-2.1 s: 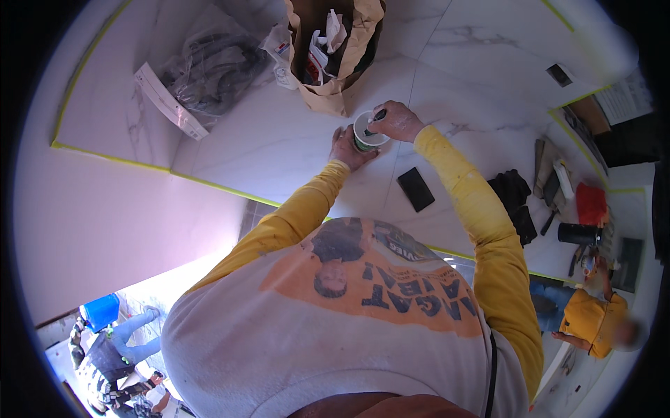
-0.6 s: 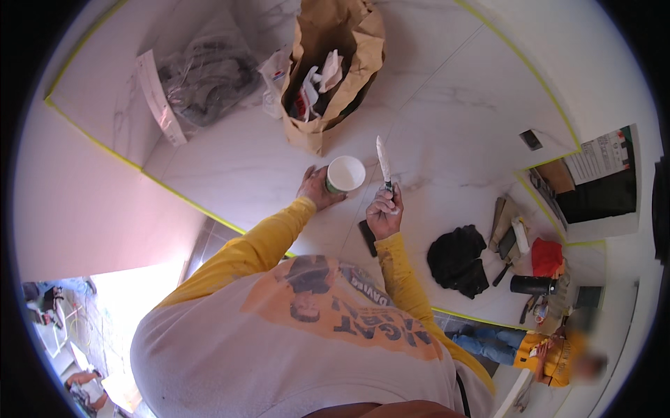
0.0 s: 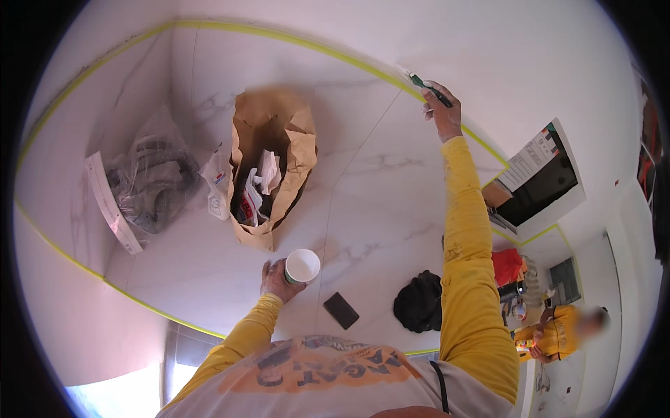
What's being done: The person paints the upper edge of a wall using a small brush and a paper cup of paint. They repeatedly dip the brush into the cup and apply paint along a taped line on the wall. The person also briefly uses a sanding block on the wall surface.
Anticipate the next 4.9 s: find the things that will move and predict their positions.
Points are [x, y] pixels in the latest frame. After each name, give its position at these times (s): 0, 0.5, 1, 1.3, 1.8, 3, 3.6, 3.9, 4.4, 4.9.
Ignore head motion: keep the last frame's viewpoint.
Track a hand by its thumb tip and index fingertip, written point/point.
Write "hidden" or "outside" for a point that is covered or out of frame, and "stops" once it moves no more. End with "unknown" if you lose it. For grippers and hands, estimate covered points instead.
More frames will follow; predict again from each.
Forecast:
green paper cup: [301, 268] [301, 268] [302, 267] [300, 268] [300, 268] [291, 269] [295, 268] [295, 268] [292, 268] [282, 269]
small green-handled paintbrush: [423, 85] [414, 86] [478, 119] [400, 49] [399, 52] [480, 118] [422, 74] [406, 59] [434, 79] [502, 131]
right hand: [427, 93]/[428, 87] [410, 87]/[413, 83] [466, 111]/[470, 110] [408, 52]/[406, 53] [410, 45]/[411, 48] [474, 111]/[475, 108] [420, 72]/[426, 74] [408, 46]/[410, 52] [437, 69]/[443, 80] [494, 132]/[496, 131]

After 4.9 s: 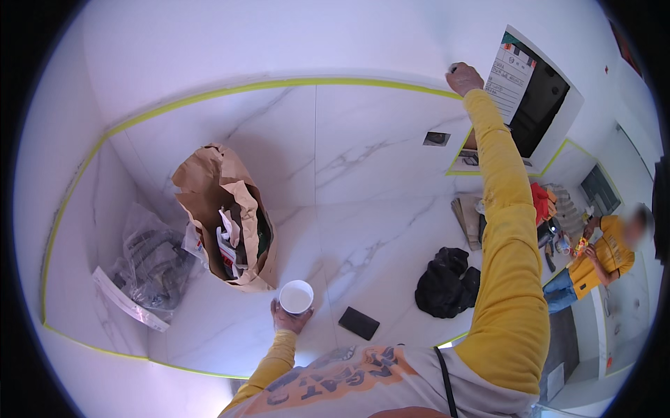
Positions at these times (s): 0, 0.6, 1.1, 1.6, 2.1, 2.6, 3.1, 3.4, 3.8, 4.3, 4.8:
green paper cup: [295, 299] [291, 299] [288, 303] [296, 300] [307, 290] [312, 291] [305, 291] [296, 290] [295, 292] [287, 302] [267, 308]
small green-handled paintbrush: [453, 69] [404, 72] [465, 81] [419, 63] [395, 63] [367, 64] [228, 106] [326, 268] [355, 315] [291, 315] [240, 317]
left hand: [312, 311]/[298, 297] [310, 310]/[298, 296] [305, 312]/[283, 298] [312, 312]/[298, 297] [317, 307]/[294, 290] [318, 307]/[298, 289] [316, 308]/[293, 290] [312, 306]/[297, 291] [309, 308]/[297, 290] [295, 321]/[277, 290] [275, 328]/[254, 290]
right hand: [444, 74]/[448, 71] [410, 71]/[410, 69] [458, 80]/[464, 77] [410, 62]/[417, 61] [372, 59]/[373, 57] [354, 62]/[358, 59] [229, 115]/[232, 112] [337, 275]/[331, 267] [363, 322]/[364, 312] [297, 323]/[306, 313] [237, 322]/[248, 311]

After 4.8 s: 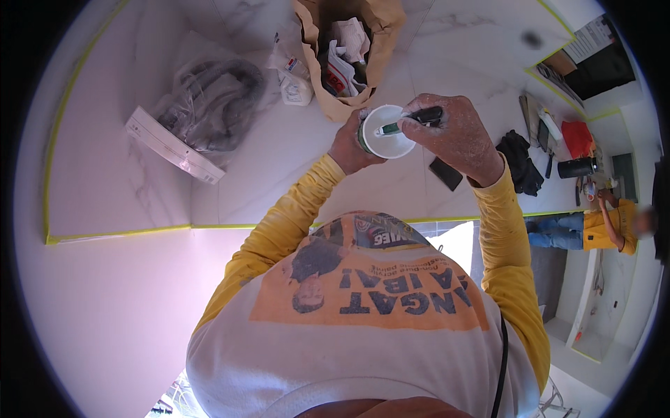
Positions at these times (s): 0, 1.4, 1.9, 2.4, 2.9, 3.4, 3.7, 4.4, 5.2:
green paper cup: [386, 133] [344, 107] [329, 65] [279, 134] [275, 141] stops
small green-handled paintbrush: [398, 126] [405, 101] [387, 69] outside outside outside outside outside outside
left hand: [391, 157]/[374, 111] [355, 135]/[323, 101] [342, 102]/[304, 61] [293, 151]/[267, 131] [289, 156]/[263, 139] stops
right hand: [399, 131]/[406, 120] [449, 101]/[443, 108] [413, 93]/[399, 95] outside outside outside outside outside unknown

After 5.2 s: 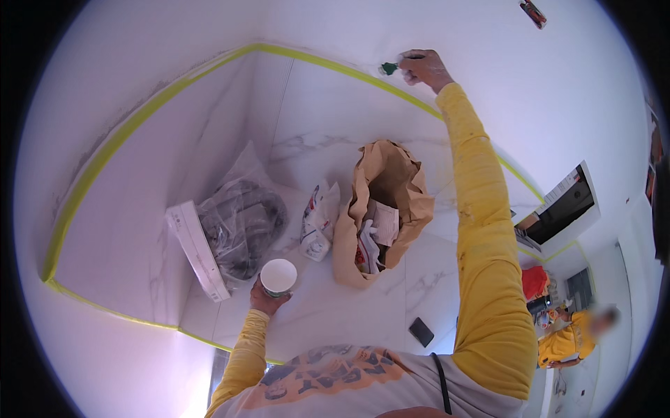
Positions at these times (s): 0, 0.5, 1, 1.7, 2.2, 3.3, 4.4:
small green-handled paintbrush: [395, 66] [387, 59] [463, 105] [505, 137] [371, 51] [450, 97] [413, 88]
right hand: [402, 60]/[400, 58] [395, 51]/[393, 52] [473, 100]/[470, 99] [499, 128]/[498, 128] [377, 48]/[376, 48] [447, 94]/[451, 99] [414, 95]/[413, 94]

